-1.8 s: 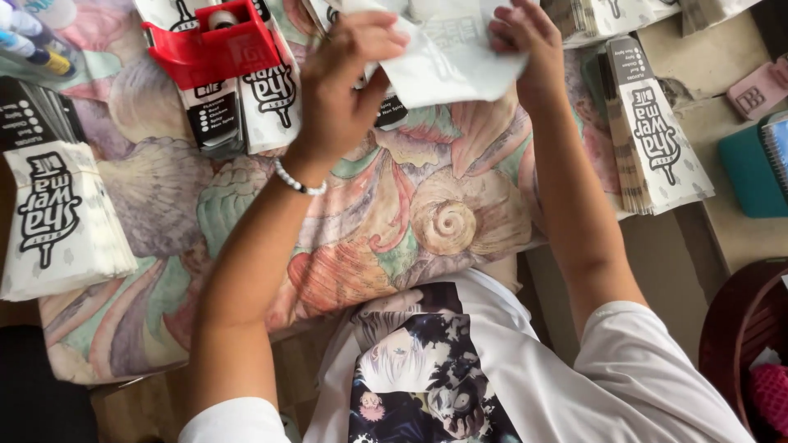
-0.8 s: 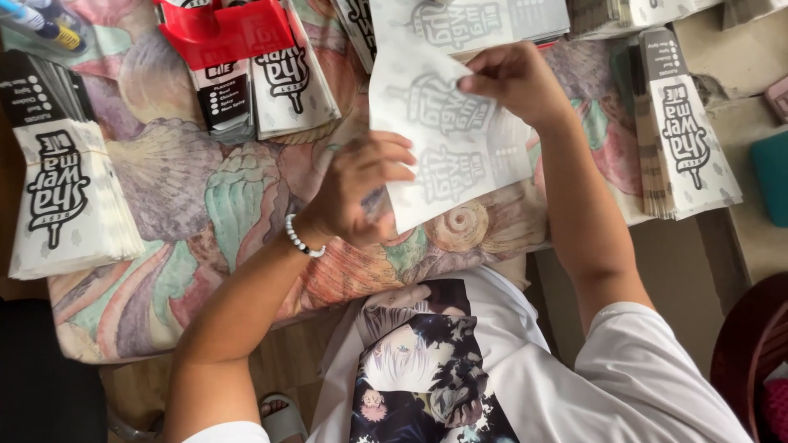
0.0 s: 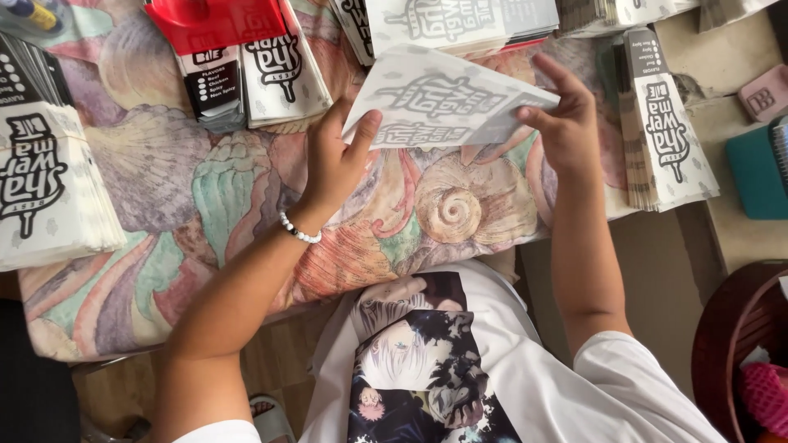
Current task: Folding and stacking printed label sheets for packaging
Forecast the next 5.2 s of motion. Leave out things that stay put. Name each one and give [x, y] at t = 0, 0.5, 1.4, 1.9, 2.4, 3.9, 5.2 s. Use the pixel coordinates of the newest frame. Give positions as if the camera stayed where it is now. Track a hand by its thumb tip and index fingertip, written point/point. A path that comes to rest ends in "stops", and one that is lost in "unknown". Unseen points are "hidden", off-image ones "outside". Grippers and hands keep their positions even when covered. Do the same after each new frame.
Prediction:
white printed shawarma wrapper sheet: [443, 102] [452, 107] [456, 110] [447, 121] [443, 190] stops
left hand: [376, 112]/[373, 85] [382, 117]/[380, 99] [390, 123]/[399, 122] [396, 134]/[407, 129] [382, 122]/[384, 109] [390, 137]/[377, 140] [392, 145]/[368, 150]
right hand: [520, 115]/[535, 60] [521, 111]/[536, 63] [516, 85]/[530, 60] [510, 57]/[509, 66] [444, 128]/[443, 131] [449, 142]/[425, 133] [446, 144]/[410, 136]

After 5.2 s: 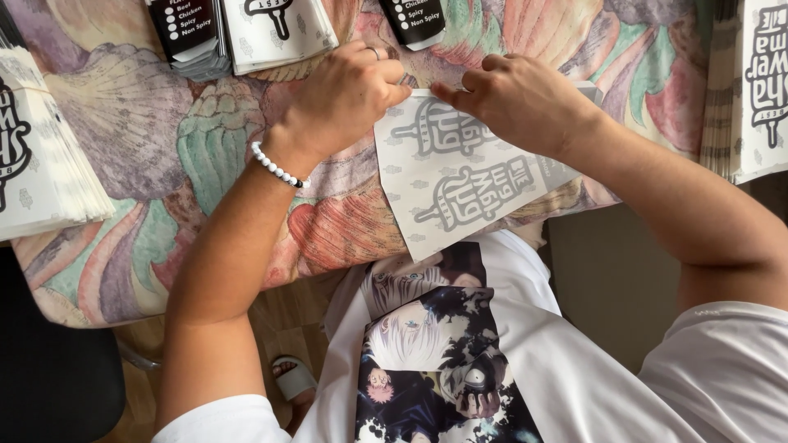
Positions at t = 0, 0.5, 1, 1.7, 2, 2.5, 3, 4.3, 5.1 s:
left hand: [409, 98]/[379, 106] [362, 76]/[355, 82] [409, 117]/[429, 87] [408, 114]/[430, 85] [394, 116]/[449, 85] [418, 116]/[464, 90] [421, 127]/[437, 89] [406, 110]/[425, 90] [393, 113]/[410, 93]
right hand: [476, 97]/[432, 86] [479, 96]/[423, 87] [518, 83]/[486, 92] [569, 85]/[514, 80] [565, 92]/[502, 84] [557, 94]/[489, 85] [585, 104]/[566, 90] [438, 113]/[436, 110] [433, 116]/[432, 114]

